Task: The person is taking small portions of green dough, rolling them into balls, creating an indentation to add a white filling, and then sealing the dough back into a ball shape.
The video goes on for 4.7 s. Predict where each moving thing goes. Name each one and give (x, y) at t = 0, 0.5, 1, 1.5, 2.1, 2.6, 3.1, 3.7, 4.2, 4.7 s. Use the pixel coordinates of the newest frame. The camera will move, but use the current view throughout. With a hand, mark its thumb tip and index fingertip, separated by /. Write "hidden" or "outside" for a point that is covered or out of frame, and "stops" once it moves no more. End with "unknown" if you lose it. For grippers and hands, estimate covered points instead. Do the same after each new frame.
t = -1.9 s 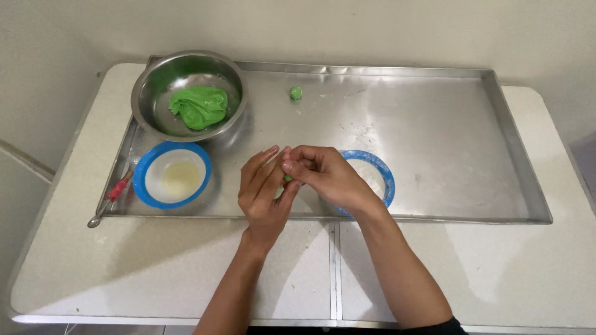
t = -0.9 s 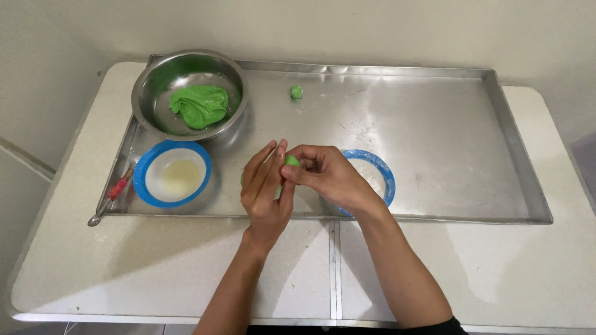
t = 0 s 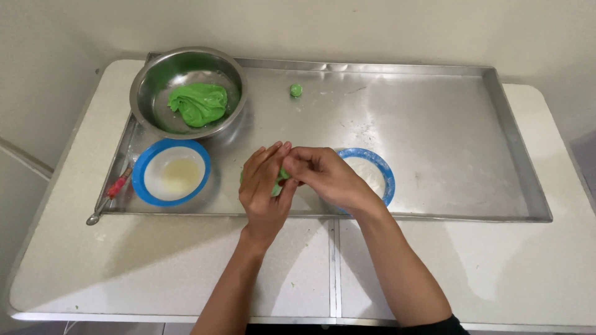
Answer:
right hand: (282, 162)/(275, 174) (288, 141)/(276, 179) (291, 157)/(281, 172) (277, 163)/(272, 170) (280, 165)/(278, 168) (290, 163)/(283, 172) (285, 165)/(279, 175) (293, 158)/(283, 170) (282, 163)/(276, 166) (283, 164)/(278, 167)

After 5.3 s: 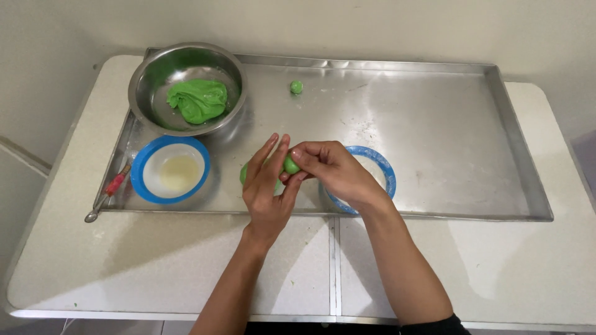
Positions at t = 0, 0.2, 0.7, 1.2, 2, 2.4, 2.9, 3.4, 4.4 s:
small green dough ball: (292, 164) (291, 163) (289, 163) (288, 164) (292, 161) (294, 162) (320, 150) (344, 139) (342, 141)
left hand: (304, 169)/(282, 141) (300, 168)/(285, 145) (299, 167)/(282, 143) (298, 165)/(282, 142) (298, 166)/(284, 145) (308, 173)/(278, 142) (282, 166)/(267, 137) (286, 167)/(269, 137) (273, 169)/(271, 139)
right hand: (288, 152)/(275, 167) (295, 147)/(283, 171) (285, 154)/(275, 161) (283, 160)/(276, 162) (295, 146)/(279, 171) (295, 157)/(275, 159) (324, 148)/(305, 142) (352, 134)/(331, 130) (349, 136)/(330, 134)

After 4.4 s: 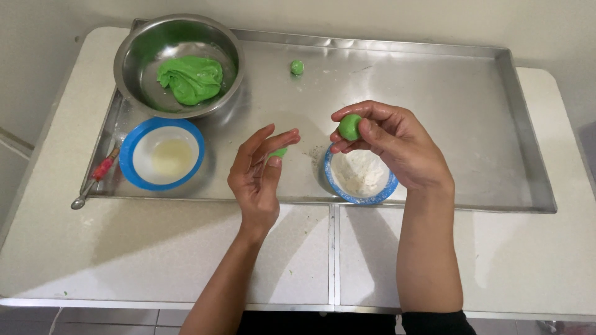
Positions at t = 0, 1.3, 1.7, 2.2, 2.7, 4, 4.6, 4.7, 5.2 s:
small green dough ball: (350, 128) (334, 172) (333, 169) (335, 175) (350, 159) (368, 160) (368, 158) (365, 158) (366, 163)
left hand: (274, 156)/(273, 124) (349, 179)/(351, 155) (344, 177)/(348, 154) (343, 181)/(351, 163) (357, 167)/(359, 147) (372, 172)/(373, 149) (371, 170)/(372, 143) (372, 167)/(371, 144) (369, 171)/(369, 155)
right hand: (359, 122)/(336, 119) (366, 169)/(367, 151) (366, 195)/(362, 177) (362, 185)/(355, 182) (380, 157)/(378, 148) (379, 160)/(372, 150) (377, 157)/(369, 149) stops

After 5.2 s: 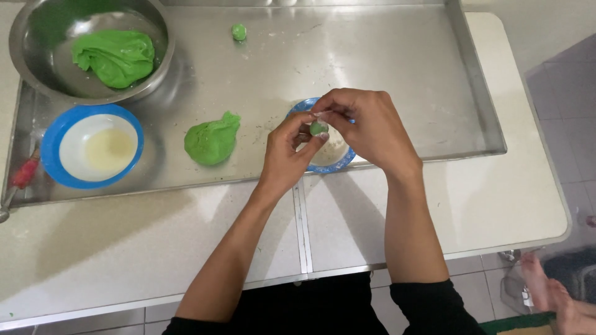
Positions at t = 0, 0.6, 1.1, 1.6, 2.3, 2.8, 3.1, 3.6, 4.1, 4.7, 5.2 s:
small green dough ball: (319, 128) (318, 127) (315, 123) (314, 127) (309, 130) (305, 130) (306, 128) stops
left hand: (322, 135)/(320, 119) (323, 134)/(320, 115) (314, 130)/(316, 108) (320, 136)/(315, 116) (316, 141)/(310, 116) (309, 135)/(310, 118) (310, 133)/(311, 121) (314, 137)/(308, 120) (319, 138)/(315, 124) (315, 135)/(314, 119) (317, 135)/(311, 120)
right hand: (323, 119)/(311, 113) (323, 122)/(315, 115) (323, 117)/(318, 112) (319, 118)/(319, 116) (325, 111)/(331, 115) (322, 131)/(315, 125) (323, 158)/(322, 148) (330, 125)/(325, 121) (322, 120)/(317, 114) stops

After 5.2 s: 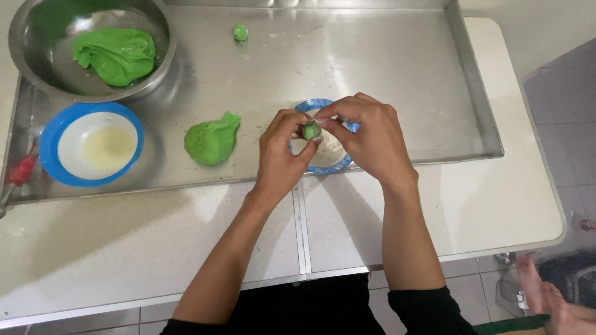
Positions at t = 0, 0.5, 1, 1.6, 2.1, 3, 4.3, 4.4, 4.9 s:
small green dough ball: (311, 130) (310, 130) (306, 125) (310, 130) (310, 126) (307, 128) (300, 93) (292, 73) (259, 35)
left hand: (317, 136)/(311, 121) (314, 139)/(313, 120) (313, 133)/(306, 112) (314, 136)/(313, 116) (313, 135)/(311, 113) (310, 134)/(312, 111) (269, 140)/(266, 118) (252, 137)/(249, 119) (235, 131)/(231, 118)
right hand: (325, 125)/(316, 119) (328, 118)/(318, 110) (329, 154)/(323, 150) (321, 122)/(312, 119) (322, 121)/(319, 115) (323, 109)/(310, 118) (296, 103)/(296, 84) (291, 86)/(294, 57) (263, 43)/(258, 30)

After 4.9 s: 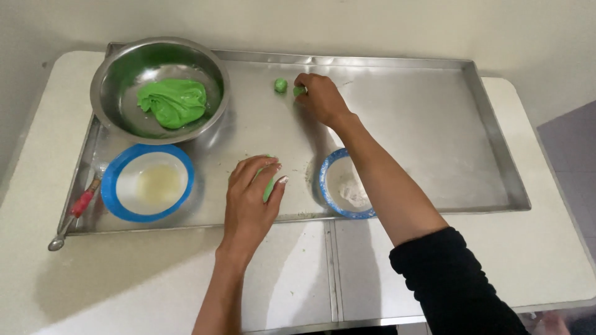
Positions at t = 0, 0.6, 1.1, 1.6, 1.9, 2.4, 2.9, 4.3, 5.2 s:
fist-sized green dough lump: (255, 178) (255, 178) (255, 178) (255, 178) (255, 178) (262, 176) (285, 183) (288, 186) (292, 185)
left hand: (282, 179)/(280, 168) (282, 178)/(282, 168) (278, 177)/(275, 166) (272, 190)/(264, 161) (266, 197)/(250, 158) (267, 191)/(261, 163) (293, 203)/(285, 164) (278, 200)/(277, 184) (276, 197)/(275, 186)
right hand: (302, 97)/(298, 86) (299, 95)/(294, 83) (304, 91)/(298, 78) (308, 133)/(307, 126) (313, 211)/(312, 171) (309, 165)/(307, 153) (290, 167)/(291, 166) (308, 198)/(303, 166) (316, 183)/(314, 172)

